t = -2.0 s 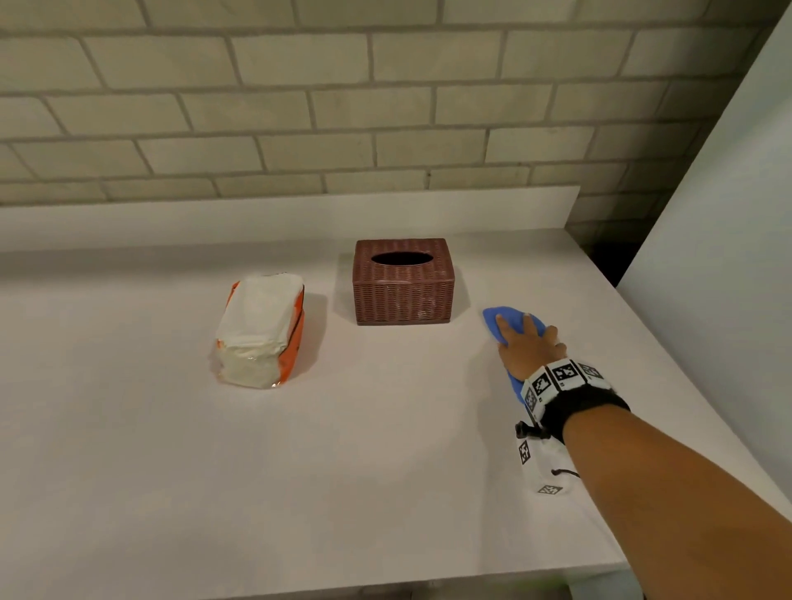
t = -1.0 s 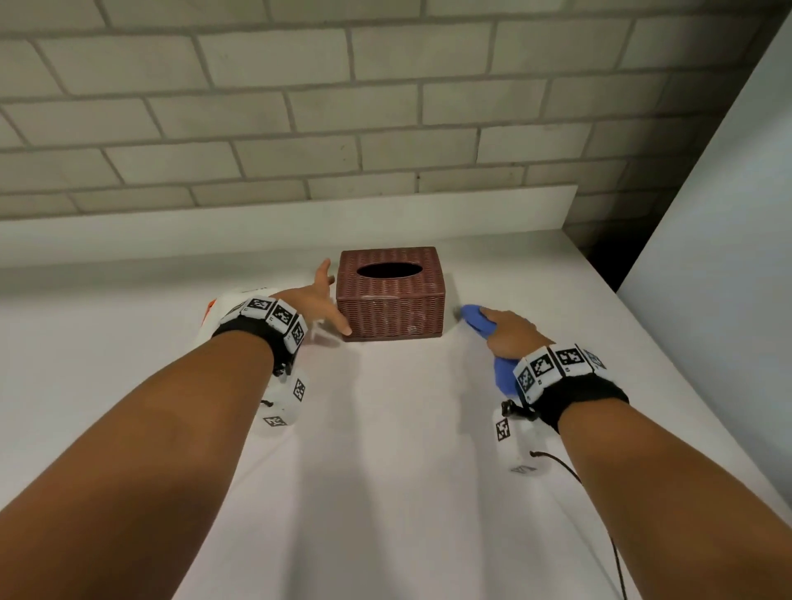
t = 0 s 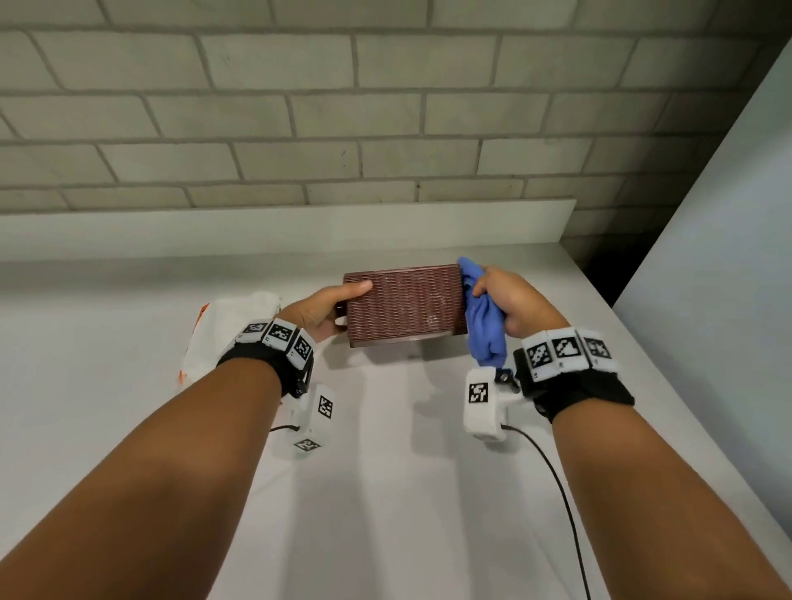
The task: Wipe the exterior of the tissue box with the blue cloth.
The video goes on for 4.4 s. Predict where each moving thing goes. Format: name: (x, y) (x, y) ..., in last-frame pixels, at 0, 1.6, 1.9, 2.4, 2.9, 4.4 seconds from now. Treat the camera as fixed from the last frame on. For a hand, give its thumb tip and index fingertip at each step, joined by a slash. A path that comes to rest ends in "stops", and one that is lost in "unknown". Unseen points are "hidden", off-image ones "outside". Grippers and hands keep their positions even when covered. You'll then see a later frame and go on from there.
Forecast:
blue cloth: (483, 317) (432, 279) (441, 274) (449, 276) (458, 278) (425, 279)
brown woven tissue box: (405, 304) (373, 305) (379, 300) (397, 294) (419, 284) (411, 319)
flat dark brown box lid: hidden hidden hidden hidden (422, 327) (419, 349)
left hand: (375, 291)/(379, 293) (362, 268)/(373, 287) (364, 264)/(377, 284) (347, 263)/(377, 274) (405, 280)/(380, 252) (420, 338)/(399, 257)
right hand: (470, 289)/(459, 286) (397, 267)/(407, 237) (404, 272)/(425, 239) unknown

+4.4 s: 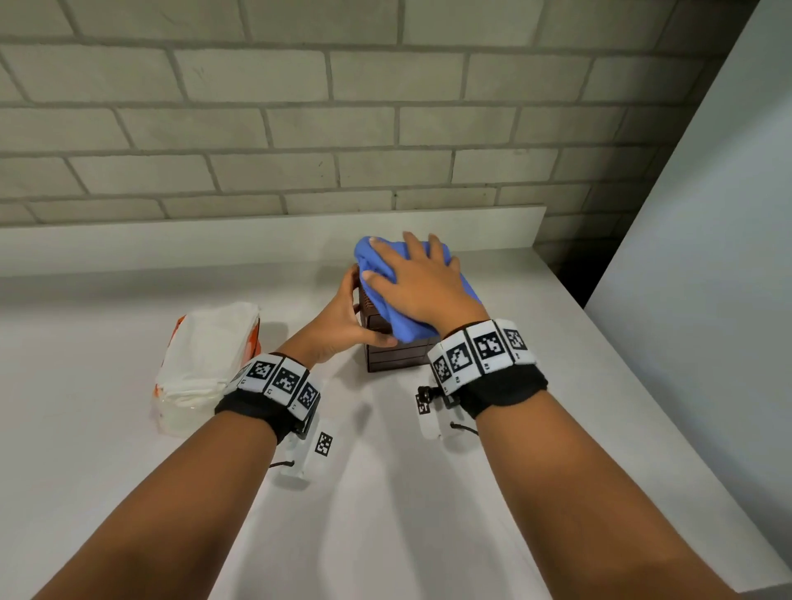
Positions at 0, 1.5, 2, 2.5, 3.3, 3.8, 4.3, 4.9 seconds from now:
blue cloth: (402, 285) (431, 342) (416, 290) (422, 275) (424, 274) (432, 305) (394, 289) (416, 302)
brown woven tissue box: (390, 324) (375, 300) (364, 301) (368, 305) (364, 312) (371, 311) (358, 309) (381, 326)
flat dark brown box lid: (398, 354) (377, 344) hidden hidden hidden hidden hidden hidden
left hand: (399, 343)/(377, 265) (345, 277)/(353, 253) (384, 281)/(318, 257) (357, 294)/(323, 269) (365, 303)/(331, 265) (377, 334)/(308, 253) (377, 334)/(296, 242) (378, 353)/(296, 247)
right hand: (369, 273)/(373, 238) (428, 295)/(423, 306) (405, 282)/(442, 253) (436, 279)/(435, 245) (399, 279)/(403, 244) (420, 253)/(420, 265) (386, 230)/(375, 224) (394, 269)/(399, 260)

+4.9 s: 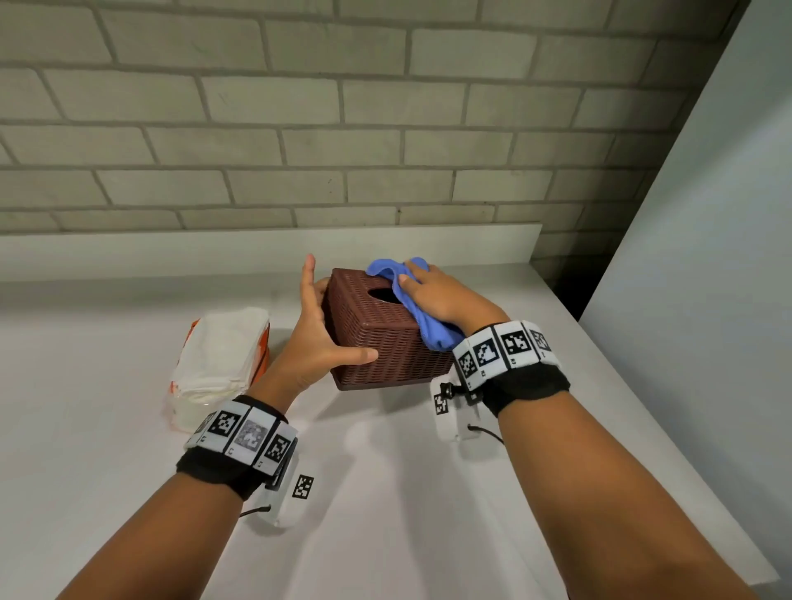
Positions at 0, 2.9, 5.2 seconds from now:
blue cloth: (418, 309) (466, 310) (445, 355)
brown woven tissue box: (386, 330) (398, 319) (376, 332)
flat dark brown box lid: hidden (399, 313) (372, 288)
left hand: (384, 353)/(309, 256) (390, 371)/(339, 251) (351, 327)/(342, 292)
right hand: (399, 277)/(403, 270) (453, 274)/(443, 284) (440, 312)/(419, 313)

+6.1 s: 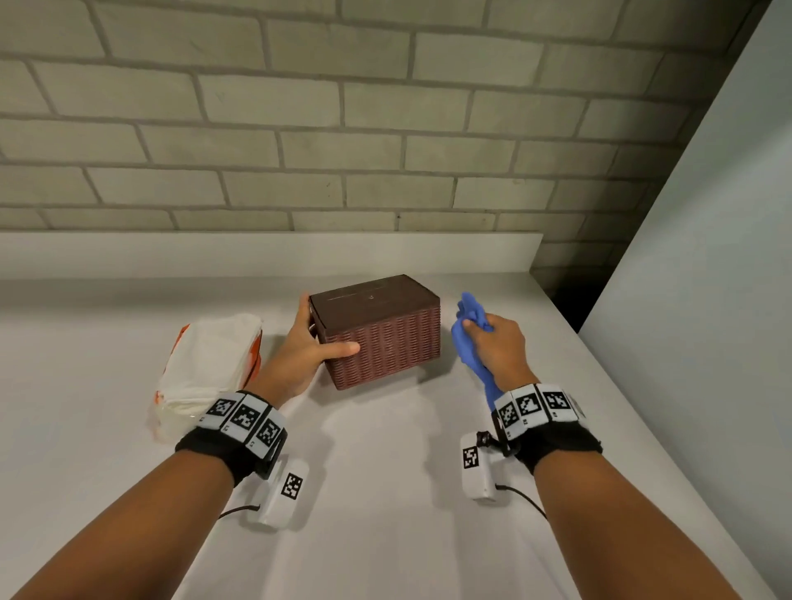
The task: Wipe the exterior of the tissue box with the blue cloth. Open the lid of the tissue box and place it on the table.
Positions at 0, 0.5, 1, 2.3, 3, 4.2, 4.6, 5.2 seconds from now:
blue cloth: (470, 344) (482, 374) (495, 394) stops
brown woven tissue box: (377, 339) (390, 353) (383, 351) (365, 361) (363, 362) (375, 349) stops
flat dark brown box lid: (374, 301) (389, 323) (382, 322) (358, 326) (355, 326) (404, 276) (384, 360) hidden
left hand: (362, 353)/(341, 300) (362, 379)/(329, 298) (353, 380)/(335, 301) (350, 383)/(345, 305) (350, 386)/(344, 304) (329, 385)/(311, 308) (265, 386)/(277, 350) unknown
right hand: (469, 320)/(462, 330) (474, 379)/(482, 348) (480, 361)/(473, 330) (369, 369)/(353, 293) (358, 372)/(346, 290) (381, 283)/(407, 207) (385, 379)/(424, 313) unknown

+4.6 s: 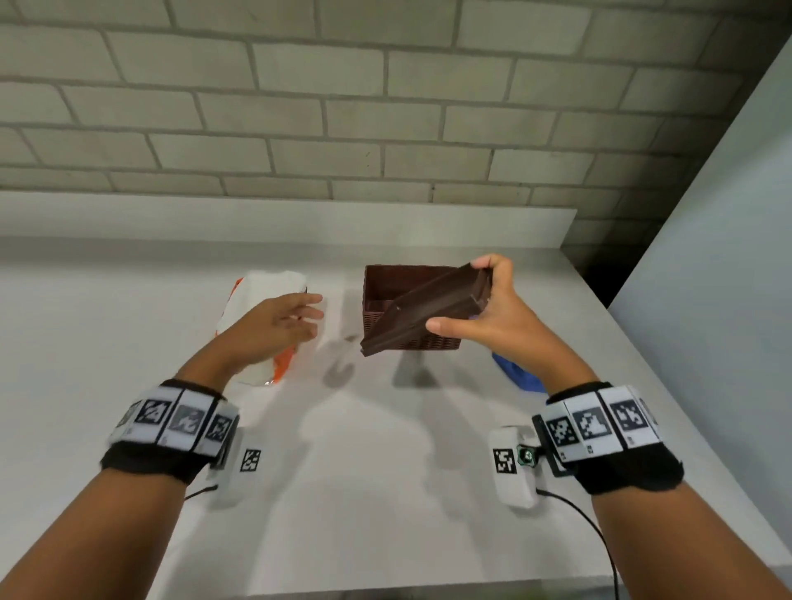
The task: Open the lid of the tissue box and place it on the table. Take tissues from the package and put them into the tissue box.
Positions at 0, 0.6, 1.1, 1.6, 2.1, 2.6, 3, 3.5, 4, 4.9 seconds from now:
flat dark brown box lid: (427, 308) hidden hidden hidden (423, 387) stops
stack of white tissues: (264, 303) (264, 303) (264, 303) (264, 303) (264, 303) (261, 305) (259, 306) (257, 308) (255, 301) (245, 244)

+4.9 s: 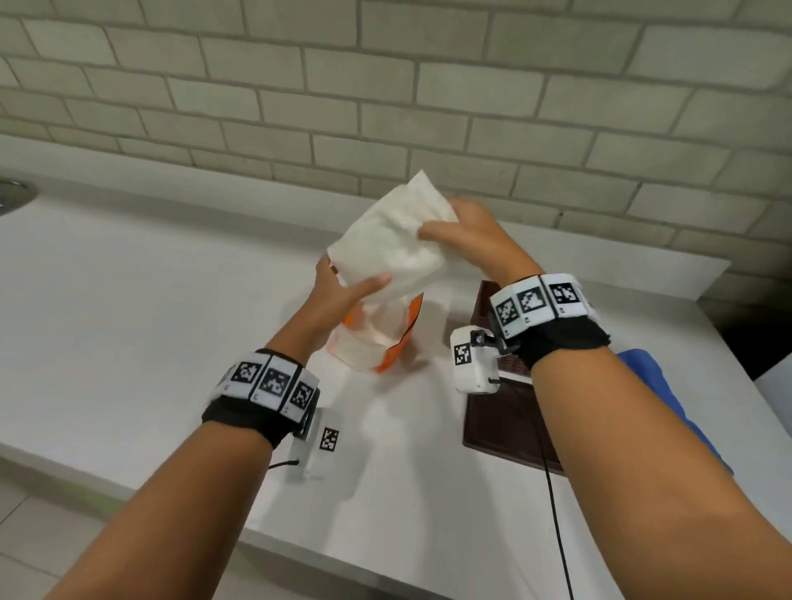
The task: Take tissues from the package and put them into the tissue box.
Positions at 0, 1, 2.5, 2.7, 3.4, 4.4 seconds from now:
stack of white tissues: (391, 242) (501, 268) (530, 312) (529, 311) hidden hidden
left hand: (392, 274)/(341, 251) (422, 240)/(495, 257) (504, 293)/(506, 305) (503, 297)/(496, 283) unknown
right hand: (413, 229)/(415, 225) (529, 258)/(521, 259) (564, 306)/(557, 313) (558, 313)/(563, 308) unknown

